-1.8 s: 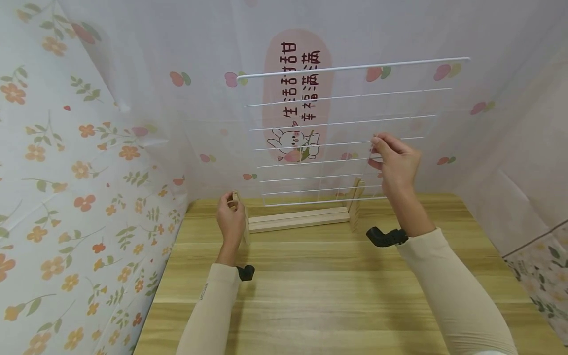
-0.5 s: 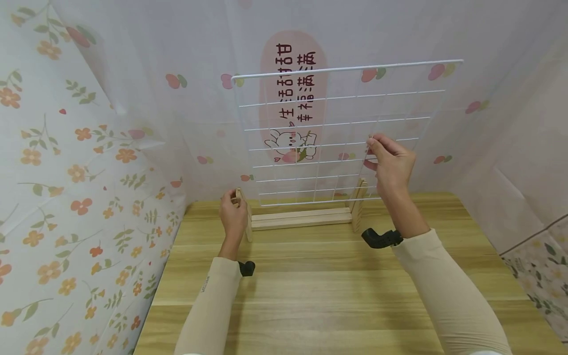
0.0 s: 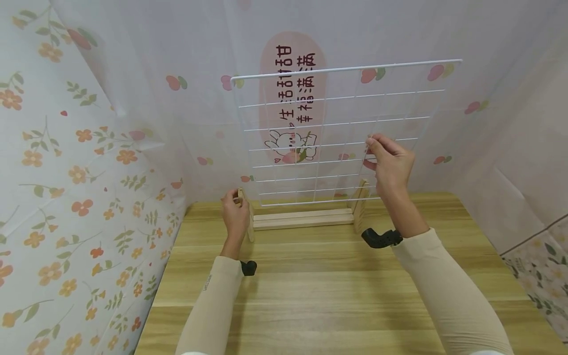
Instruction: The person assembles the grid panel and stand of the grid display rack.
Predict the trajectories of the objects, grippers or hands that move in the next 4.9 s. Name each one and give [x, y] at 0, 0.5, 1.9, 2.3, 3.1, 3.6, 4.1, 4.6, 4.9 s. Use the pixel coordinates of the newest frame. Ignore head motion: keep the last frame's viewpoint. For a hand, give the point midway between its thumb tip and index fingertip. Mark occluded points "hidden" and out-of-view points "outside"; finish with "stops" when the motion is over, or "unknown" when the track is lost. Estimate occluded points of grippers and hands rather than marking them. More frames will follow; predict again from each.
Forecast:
white wire grid panel: [330, 145] [326, 142] [318, 136] [316, 134] [312, 132] [306, 129] stops
left hand: [243, 195] [244, 195] [241, 189] [237, 176] [234, 152] [232, 140] [227, 127] [225, 119] [227, 121]
right hand: [372, 137] [368, 135] [358, 128] [356, 127] [351, 124] [346, 121] stops

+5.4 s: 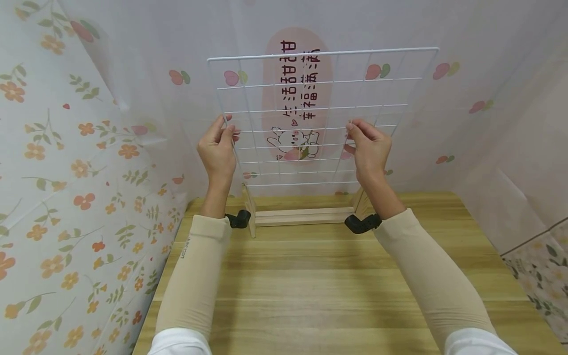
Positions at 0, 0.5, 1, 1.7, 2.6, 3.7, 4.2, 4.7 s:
white wire grid panel: [312, 128] [312, 130] [312, 130] [311, 132] [310, 135] [311, 140] [311, 144] [310, 147]
left hand: [233, 119] [234, 121] [235, 122] [236, 124] [236, 126] [238, 133] [239, 138] [239, 140]
right hand: [352, 122] [353, 125] [365, 122] [396, 113] [407, 100] [401, 106] [399, 111] [397, 113]

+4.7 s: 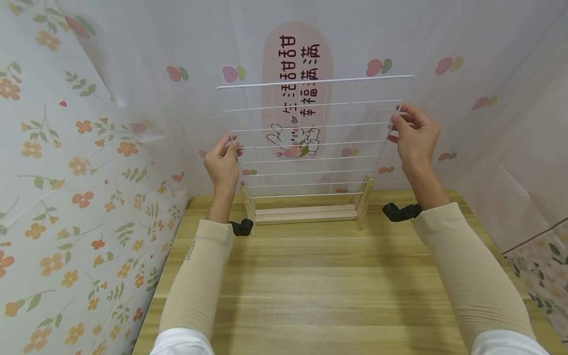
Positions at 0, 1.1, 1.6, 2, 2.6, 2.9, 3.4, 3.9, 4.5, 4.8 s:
white wire grid panel: [310, 144] [309, 150] [309, 153] [309, 154] [309, 158] [309, 160] [309, 163] [309, 165] stops
left hand: [238, 137] [240, 146] [242, 148] [242, 150] [246, 154] [247, 156] [247, 159] [248, 162] stops
right hand: [398, 110] [394, 118] [392, 122] [391, 125] [388, 132] [388, 134] [387, 137] [386, 141] [384, 144] [383, 146]

